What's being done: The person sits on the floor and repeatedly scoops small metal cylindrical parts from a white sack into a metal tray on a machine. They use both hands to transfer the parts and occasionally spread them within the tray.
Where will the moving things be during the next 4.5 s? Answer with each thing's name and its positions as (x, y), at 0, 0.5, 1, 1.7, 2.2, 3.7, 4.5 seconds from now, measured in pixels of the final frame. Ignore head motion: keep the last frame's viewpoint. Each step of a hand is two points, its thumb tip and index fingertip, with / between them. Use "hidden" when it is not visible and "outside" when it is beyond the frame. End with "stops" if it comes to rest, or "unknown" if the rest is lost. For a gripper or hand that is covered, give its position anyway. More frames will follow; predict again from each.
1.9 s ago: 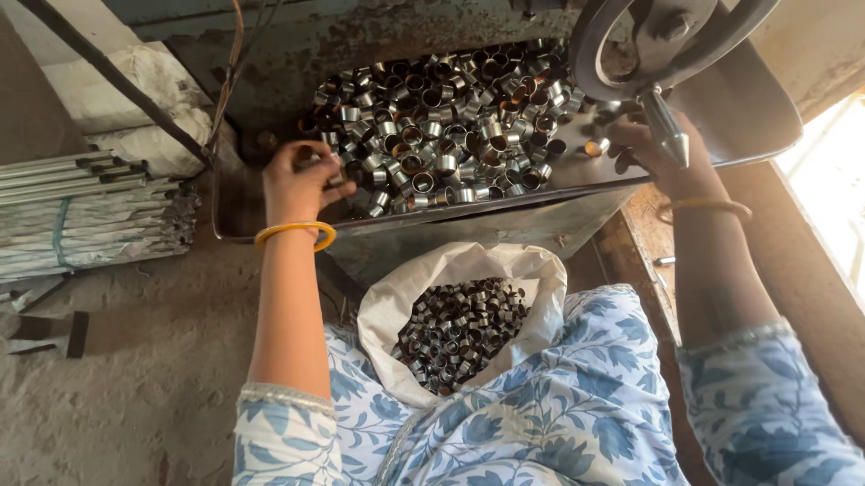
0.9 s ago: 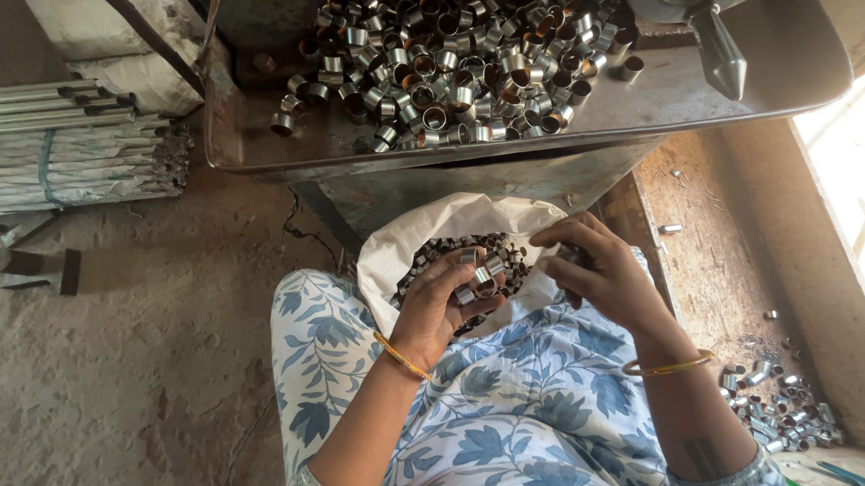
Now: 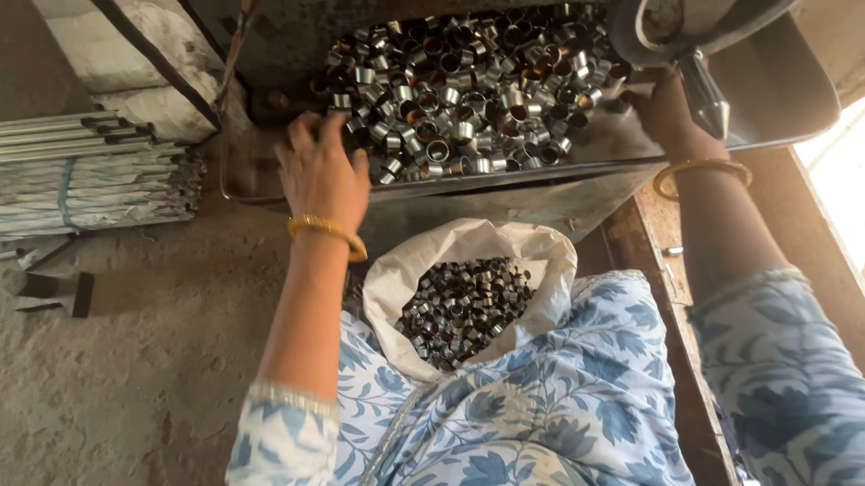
handful of metal rings: hidden (348, 137) (475, 289) hidden hidden hidden hidden
handful of metal rings: hidden (637, 89) (518, 249) hidden hidden hidden hidden
left hand: (360, 153)/(343, 120) (365, 148)/(352, 126) (449, 269)/(477, 251) (451, 285)/(455, 277) (480, 189)/(411, 135) (396, 172)/(404, 155) (461, 298)/(467, 291)
right hand: (627, 93)/(642, 73) (627, 97)/(634, 78) (515, 265)/(509, 234) (604, 155)/(610, 146) (540, 174)/(562, 143) (582, 269)/(551, 280) (545, 290)/(541, 266)

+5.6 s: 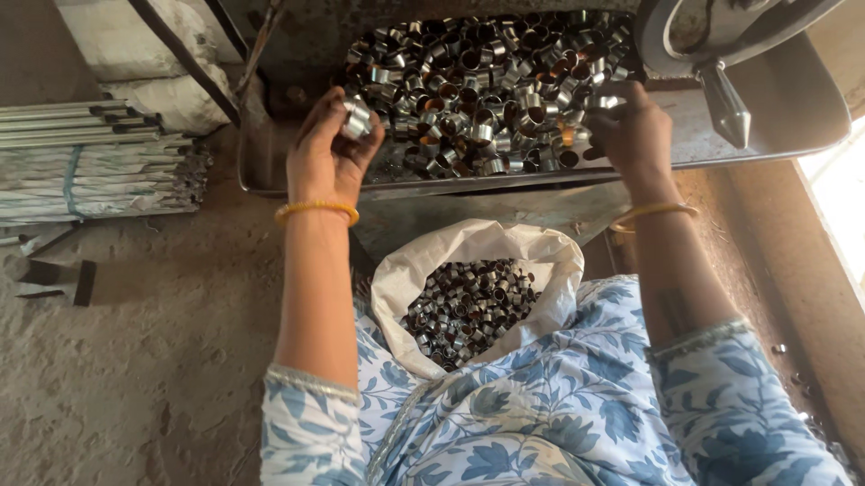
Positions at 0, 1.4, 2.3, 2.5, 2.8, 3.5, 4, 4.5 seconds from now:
handful of metal rings: hidden hidden (367, 115) (375, 116) (445, 196) hidden hidden hidden
left hand: (338, 106)/(341, 90) (471, 163)/(432, 110) (339, 96)/(357, 100) (347, 99)/(367, 98) (422, 181)/(439, 182) (433, 167)/(421, 121) (425, 161)/(408, 136) (363, 119)/(386, 122)
right hand: (590, 117)/(604, 92) (537, 129)/(547, 106) (528, 141)/(565, 80) (522, 139)/(564, 85) (514, 143)/(572, 79) (518, 151)/(567, 79) (539, 145)/(581, 93) (557, 128)/(585, 95)

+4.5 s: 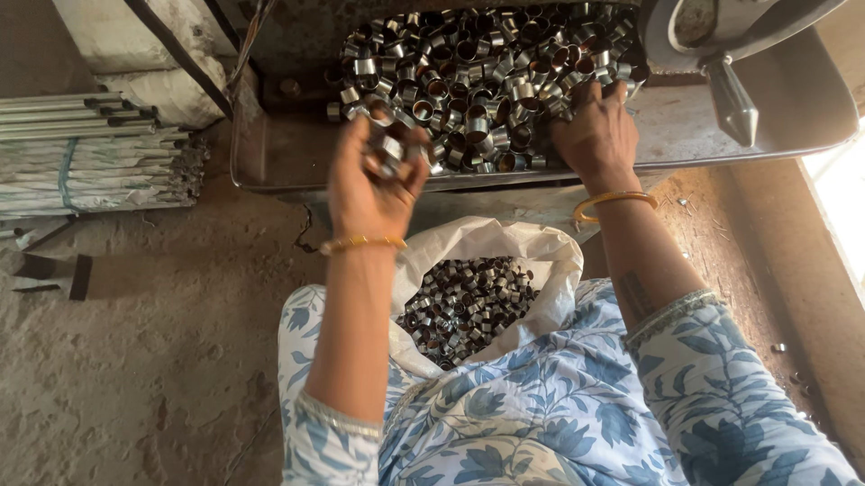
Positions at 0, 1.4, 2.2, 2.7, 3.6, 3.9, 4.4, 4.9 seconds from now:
handful of metal rings: hidden (409, 105) (393, 110) (508, 288) hidden hidden hidden hidden
handful of metal rings: hidden hidden hidden (593, 113) (502, 300) (515, 313) (514, 320) (504, 323)
left hand: (359, 119)/(382, 122) (440, 157)/(425, 118) (370, 104)/(393, 83) (491, 285)/(487, 283) (478, 261)/(497, 254) (491, 281)/(502, 276) (491, 301)/(502, 296) (480, 301)/(487, 289)
right hand: (557, 127)/(587, 94) (576, 125)/(592, 83) (567, 117)/(582, 76) (590, 95)/(604, 65) (501, 304)/(492, 259) (526, 298)/(514, 260) (541, 278)/(517, 281) (557, 287)/(534, 293)

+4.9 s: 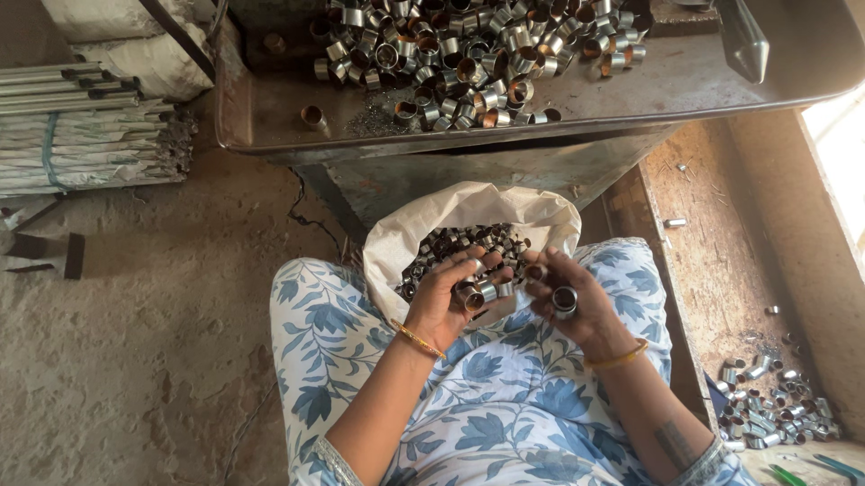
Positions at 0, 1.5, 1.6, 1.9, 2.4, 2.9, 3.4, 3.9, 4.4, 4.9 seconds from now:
handful of metal rings: (497, 286) (465, 297) (469, 299) (455, 313) (444, 311) (441, 305) (457, 286) (447, 299) (438, 293) hidden
handful of metal rings: hidden hidden hidden hidden hidden (571, 47) (495, 242) (525, 287) (514, 285) (511, 271)
left hand: (472, 264)/(480, 253) (452, 275)/(474, 283) (455, 279)/(472, 284) (454, 293)/(459, 286) (445, 287)/(449, 290) (439, 279)/(445, 283) (444, 266)/(464, 268) (460, 302)/(457, 275) (439, 274)/(434, 254) (427, 130)/(390, 97)
right hand: (551, 250)/(527, 257) (499, 274)/(470, 267) (503, 268)/(480, 255) (503, 128)/(548, 66) (504, 97)/(574, 33) (536, 57)/(567, 48) (480, 254)/(484, 235) (513, 266)/(508, 270) (507, 256)/(494, 262) (512, 248)/(496, 241)

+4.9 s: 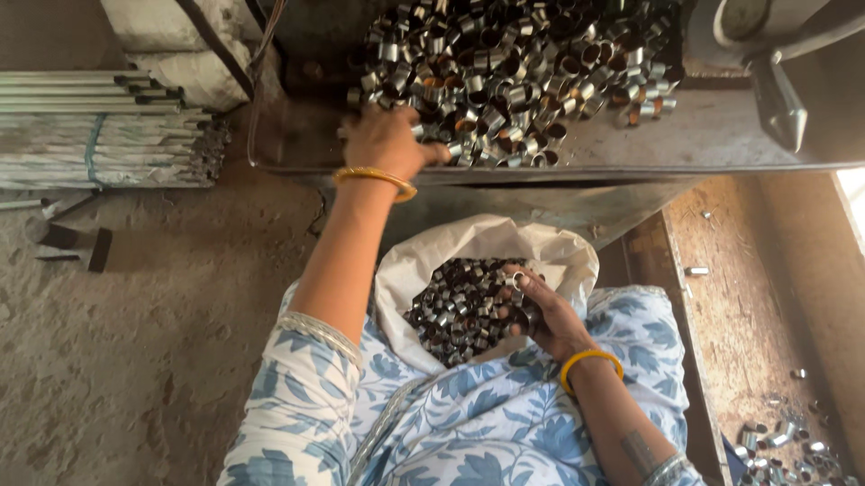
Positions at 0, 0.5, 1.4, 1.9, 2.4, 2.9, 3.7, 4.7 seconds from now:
handful of metal rings: hidden (414, 97) (498, 280) hidden hidden hidden hidden hidden
handful of metal rings: hidden hidden hidden hidden (442, 87) (439, 156) (485, 305) hidden
left hand: (447, 156)/(413, 121) (423, 99)/(423, 85) (497, 267)/(516, 249) (509, 132)/(488, 72) (443, 94)/(441, 78) (433, 154)/(434, 141) (496, 305)/(489, 301) (449, 125)/(448, 92)
right hand: (522, 277)/(507, 268) (519, 276)/(501, 270) (556, 252)/(504, 261) (504, 278)/(481, 285) (500, 284)/(482, 294) (520, 270)/(485, 288) (516, 276)/(485, 292) (507, 285)/(488, 285)

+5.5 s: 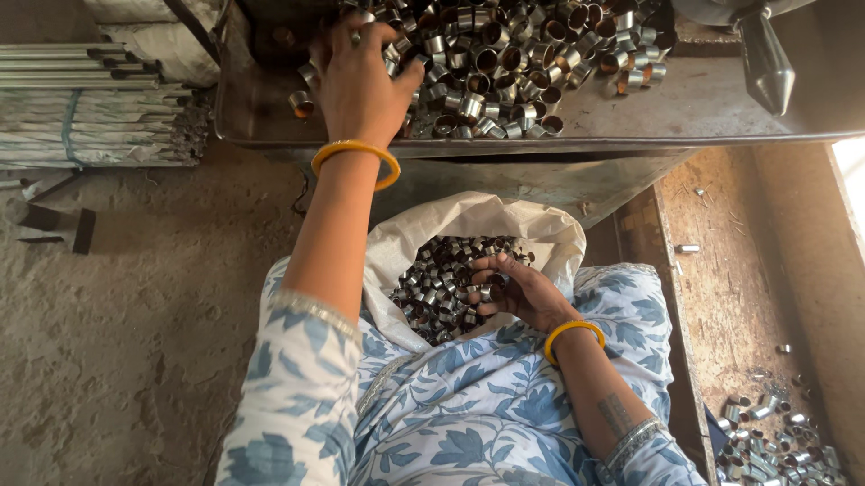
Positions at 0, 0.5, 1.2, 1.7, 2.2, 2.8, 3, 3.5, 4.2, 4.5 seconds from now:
handful of metal rings: (488, 290) (492, 291) (514, 288) (510, 295) (502, 294) (462, 281) (455, 284) hidden hidden hidden
handful of metal rings: hidden (401, 89) (492, 287) (465, 280) (432, 308) (439, 305) (435, 303) hidden hidden hidden
handful of metal rings: hidden hidden hidden hidden hidden hidden hidden hidden (550, 88) (584, 92)
left hand: (417, 68)/(389, 37) (421, 116)/(404, 75) (511, 305)/(516, 283) (464, 261)/(476, 250) (414, 280)/(437, 285) (408, 264)/(442, 276) (401, 261)/(443, 271) (459, 283)/(455, 275) (450, 284)/(450, 286) (422, 262)/(436, 272)
right hand: (502, 250)/(475, 265) (499, 259)/(476, 266) (526, 242)/(484, 258) (526, 245)/(485, 261) (505, 264)/(483, 261) (447, 296)/(441, 263) (439, 299)/(429, 266) (540, 119)/(580, 79) (521, 108)/(556, 67) (579, 60)/(582, 52)

